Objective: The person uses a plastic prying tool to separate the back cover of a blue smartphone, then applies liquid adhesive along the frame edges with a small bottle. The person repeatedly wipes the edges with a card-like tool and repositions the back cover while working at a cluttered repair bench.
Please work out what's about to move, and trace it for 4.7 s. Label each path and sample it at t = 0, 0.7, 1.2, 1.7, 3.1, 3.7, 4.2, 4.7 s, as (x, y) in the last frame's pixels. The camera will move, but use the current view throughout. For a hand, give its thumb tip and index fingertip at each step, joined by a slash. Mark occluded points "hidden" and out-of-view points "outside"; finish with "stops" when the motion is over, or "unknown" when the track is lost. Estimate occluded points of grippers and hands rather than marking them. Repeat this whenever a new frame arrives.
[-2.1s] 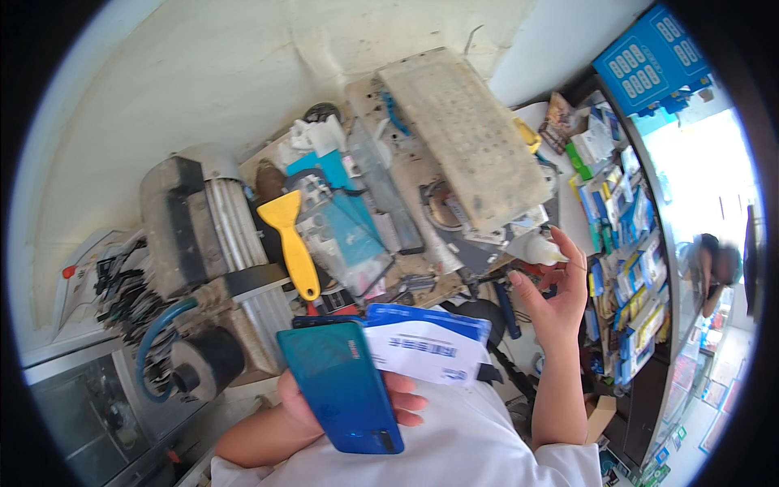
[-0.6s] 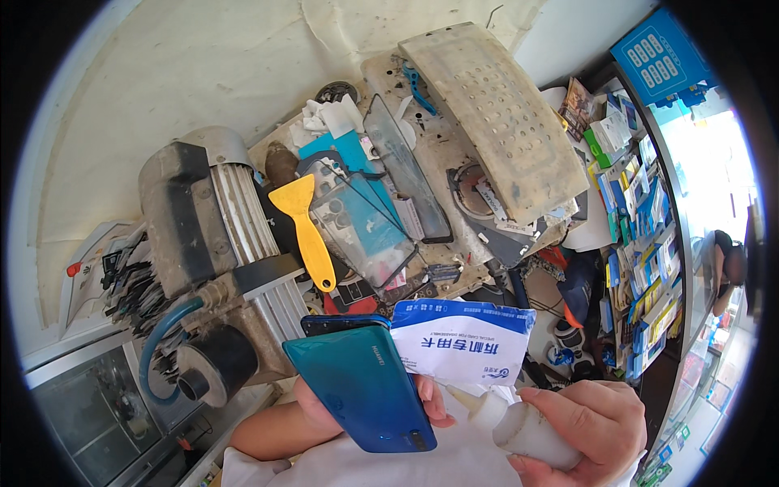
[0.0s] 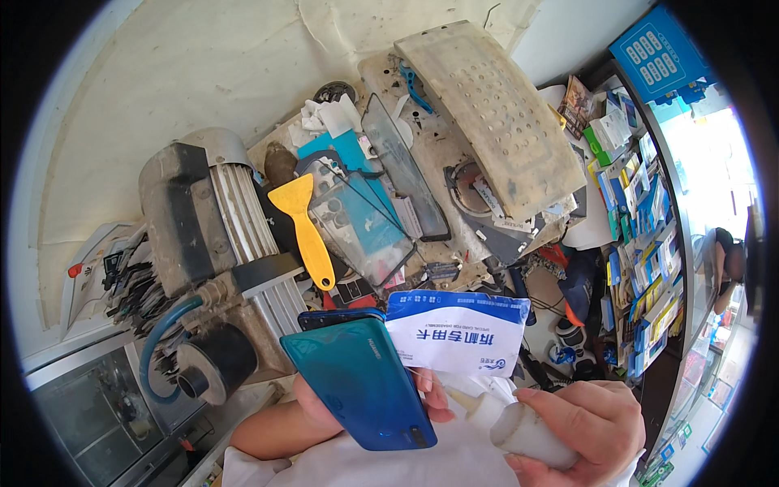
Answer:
blue smartphone with loose back cover: (359, 379) (352, 373) (346, 366) (367, 381) (386, 398) (388, 396) (381, 396) (381, 380)
white and blue plastic prying card: (455, 334) (444, 313) (410, 288) (456, 330) (463, 383) (460, 390) (445, 416) (492, 366)
small white needle-tip squeeze bottle: (528, 432) (562, 447) (604, 309) (561, 237) stops
left hand: (292, 323)/(410, 318) (284, 324)/(409, 291) (258, 346)/(378, 290) (297, 347)/(416, 310) (375, 356)/(433, 329) (381, 365)/(444, 339) (383, 376)/(443, 348) (353, 357)/(443, 342)
right hand: (521, 455)/(529, 390) (548, 479)/(558, 404) (567, 324)/(604, 278) (587, 280)/(616, 250) (457, 397)/(470, 390) (453, 408)/(467, 398) (443, 431)/(458, 418) (481, 367)/(480, 346)

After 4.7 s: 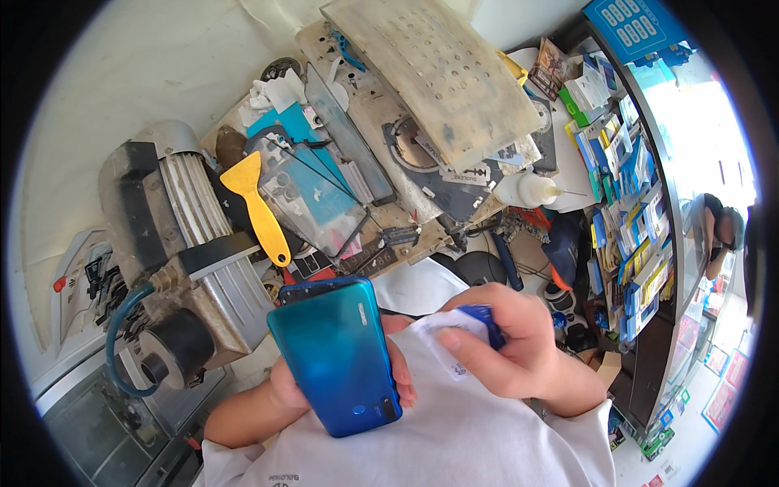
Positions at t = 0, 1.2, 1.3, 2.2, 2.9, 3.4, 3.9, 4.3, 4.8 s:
blue smartphone with loose back cover: (338, 356) (311, 308) (317, 306) (328, 307) (286, 293) (310, 284) (299, 305) (298, 295) (172, 320)
white and blue plastic prying card: (455, 336) (498, 345) (488, 332) (512, 283) (512, 415) (500, 318) (508, 355) (498, 349) (428, 303)
left hand: (305, 333)/(405, 312) (292, 306)/(323, 196) (302, 308)/(323, 196) (253, 291)/(351, 198) (223, 280)/(281, 181) (250, 276)/(306, 180) (221, 294)/(300, 178) (230, 279)/(309, 181) (102, 355)/(160, 195)
right hand: (443, 337)/(440, 314) (489, 354)/(489, 329) (495, 351)/(486, 324) (492, 312)/(499, 281) (505, 367)/(518, 360) (512, 310)/(514, 280) (498, 336)/(501, 318) (490, 327)/(489, 300) (450, 303)/(433, 264)

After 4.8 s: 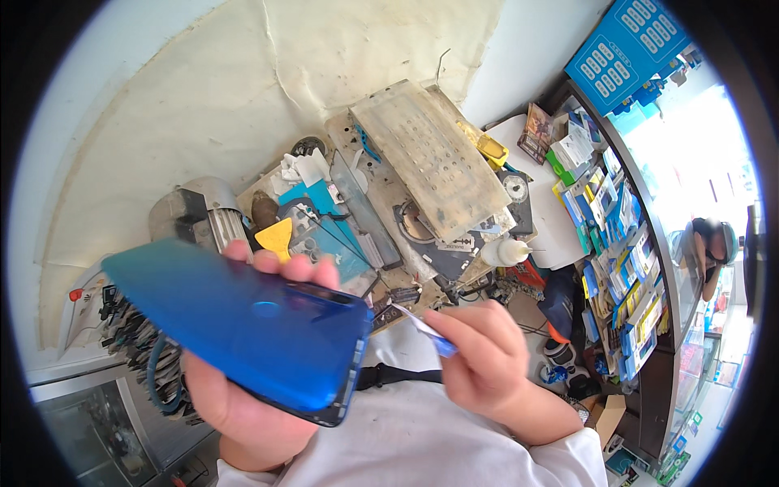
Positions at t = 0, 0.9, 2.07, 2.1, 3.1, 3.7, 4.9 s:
blue smartphone with loose back cover: (243, 329) (291, 304) (301, 314) (302, 314) (309, 319) (303, 316) (441, 418)
white and blue plastic prying card: (426, 331) (312, 246) stops
small white needle-tip squeeze bottle: (504, 252) (522, 277) (496, 353) (497, 353) (516, 361) (547, 365) hidden
left hand: (177, 345)/(239, 241) (253, 308)/(275, 226) (310, 337)/(297, 234) (313, 339)/(299, 235) (294, 340)/(299, 240) (271, 335)/(288, 239) (420, 418)/(460, 341)
right hand: (444, 341)/(430, 307) (502, 288)/(533, 263) (481, 386)/(501, 308) (481, 386)/(500, 309) (508, 400)/(531, 328) (527, 411)/(559, 336) (552, 413)/(568, 372)

